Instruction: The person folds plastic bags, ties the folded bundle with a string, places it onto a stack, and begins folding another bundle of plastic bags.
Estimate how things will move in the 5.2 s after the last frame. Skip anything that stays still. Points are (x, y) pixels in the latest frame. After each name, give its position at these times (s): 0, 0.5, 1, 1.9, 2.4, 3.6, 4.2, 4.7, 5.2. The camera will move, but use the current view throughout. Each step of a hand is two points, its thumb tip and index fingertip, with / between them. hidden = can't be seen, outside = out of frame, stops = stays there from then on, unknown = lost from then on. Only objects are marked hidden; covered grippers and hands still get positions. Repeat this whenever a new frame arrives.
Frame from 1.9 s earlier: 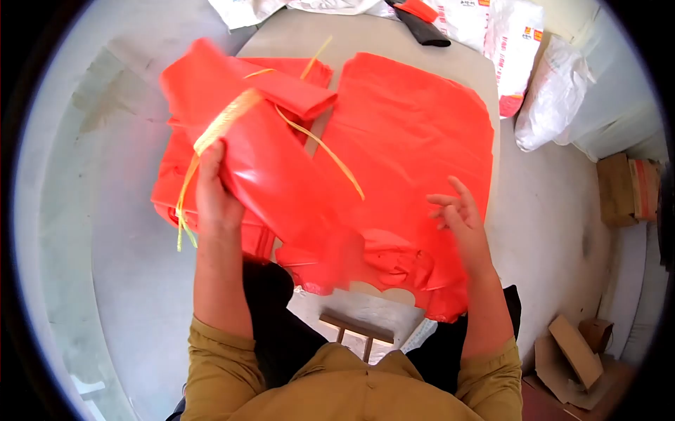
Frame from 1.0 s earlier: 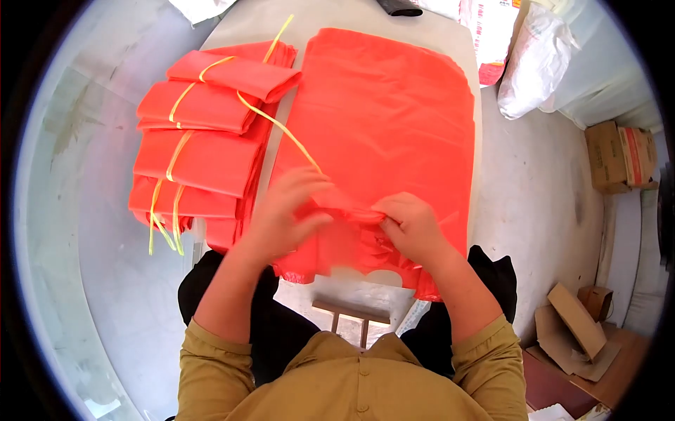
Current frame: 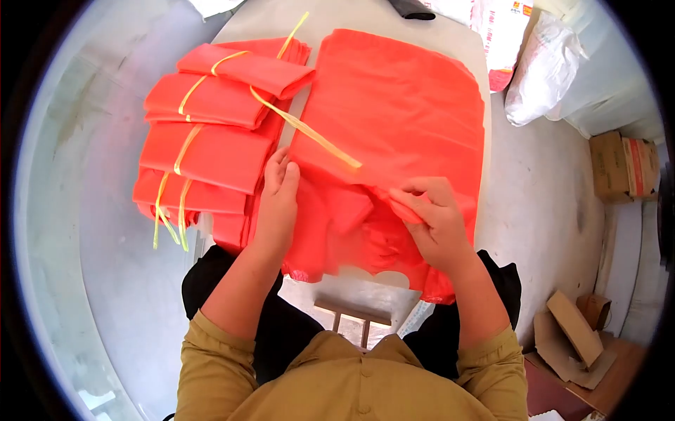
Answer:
loose red plastic bags: (390, 142) (392, 148) (389, 159) (390, 160) (395, 156) (410, 161) (414, 161) (412, 159) (397, 154)
left hand: (269, 157)/(285, 149) (316, 186)/(296, 156) (296, 240)/(293, 195) (303, 242)/(313, 206) (354, 212)/(357, 189) (375, 211)/(371, 217) (371, 212)/(375, 213) (368, 238)/(388, 226) (367, 240)/(384, 228)
right hand: (406, 207)/(397, 188) (397, 240)/(380, 228) (400, 253)/(392, 250) (394, 257)/(391, 254) (392, 257)/(391, 253) (478, 203)/(481, 182) (477, 246)/(466, 220) (439, 232)/(424, 222) (426, 219)/(417, 212)

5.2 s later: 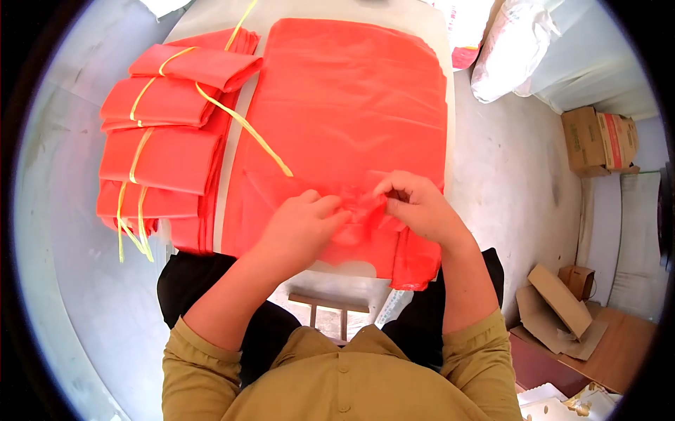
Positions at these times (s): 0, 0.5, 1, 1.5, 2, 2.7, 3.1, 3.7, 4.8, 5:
loose red plastic bags: (346, 137) (346, 135) (348, 136) (350, 136) (352, 135) (351, 136) (352, 134) (354, 138) (357, 147) (359, 145)
left hand: (325, 231)/(342, 217) (323, 236)/(326, 224) (324, 232)/(333, 224) (340, 207)/(331, 204) (338, 206)/(338, 190) (318, 216)/(331, 200) (318, 211)/(329, 190) (288, 240)/(289, 218) (290, 184)/(283, 197) (289, 181)/(284, 193)
right hand: (386, 204)/(375, 197) (355, 187)/(354, 168) (355, 191)/(349, 168) (374, 189)/(364, 182) (371, 225)/(359, 207) (367, 223)/(359, 201) (373, 203)/(363, 187) (402, 231)/(402, 225) (432, 190)/(434, 170) (435, 197)/(436, 182)

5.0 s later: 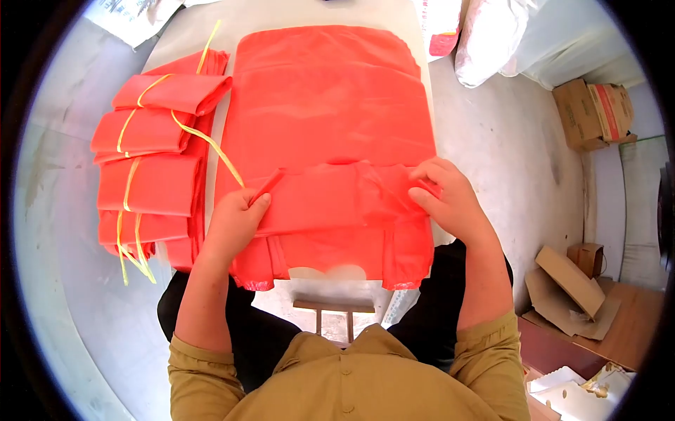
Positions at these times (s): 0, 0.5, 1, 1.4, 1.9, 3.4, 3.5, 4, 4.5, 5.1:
loose red plastic bags: (329, 151) (335, 148) (339, 146) (340, 146) (342, 145) stops
left hand: (266, 194)/(265, 206) (263, 192)/(262, 204) (262, 194)/(262, 207) (262, 193)/(264, 205) (255, 188)/(263, 201) (248, 186)/(258, 193) (247, 186)/(258, 193) (246, 186)/(257, 193) (243, 183)/(254, 190) (240, 182)/(251, 188)
right hand: (413, 193)/(413, 177) (440, 185)/(443, 193) (473, 148)/(468, 145) (432, 198)/(441, 153) (435, 199)/(437, 155) (434, 189)/(440, 159) (434, 187)/(440, 157) (446, 180)/(448, 155) (451, 181)/(456, 158) (445, 180)/(445, 153)

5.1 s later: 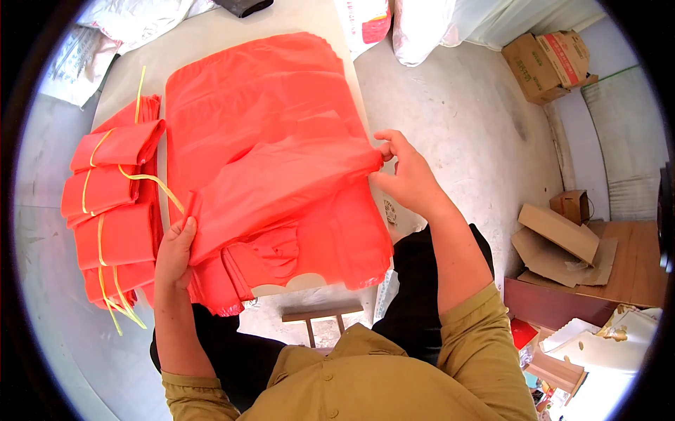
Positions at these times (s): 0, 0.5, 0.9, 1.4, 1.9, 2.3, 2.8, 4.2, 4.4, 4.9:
loose red plastic bags: (271, 157) (271, 157) (272, 157) (268, 163) (263, 165) (264, 167) (264, 179) (268, 199) stops
left hand: (189, 218)/(202, 220) (187, 217)/(200, 219) (190, 218)/(203, 221) (202, 243)/(204, 255) (223, 221)/(209, 201) (236, 245)/(233, 212) (253, 291)/(259, 278) (265, 302)/(272, 296) stops
right hand: (379, 168)/(375, 140) (379, 167)/(371, 139) (384, 168)/(370, 143) (374, 158)/(372, 139) (321, 173)/(316, 141) (323, 181)/(316, 148) (365, 237)/(343, 231) (368, 244)/(353, 219) (356, 230)/(349, 215) (334, 235)/(321, 227)

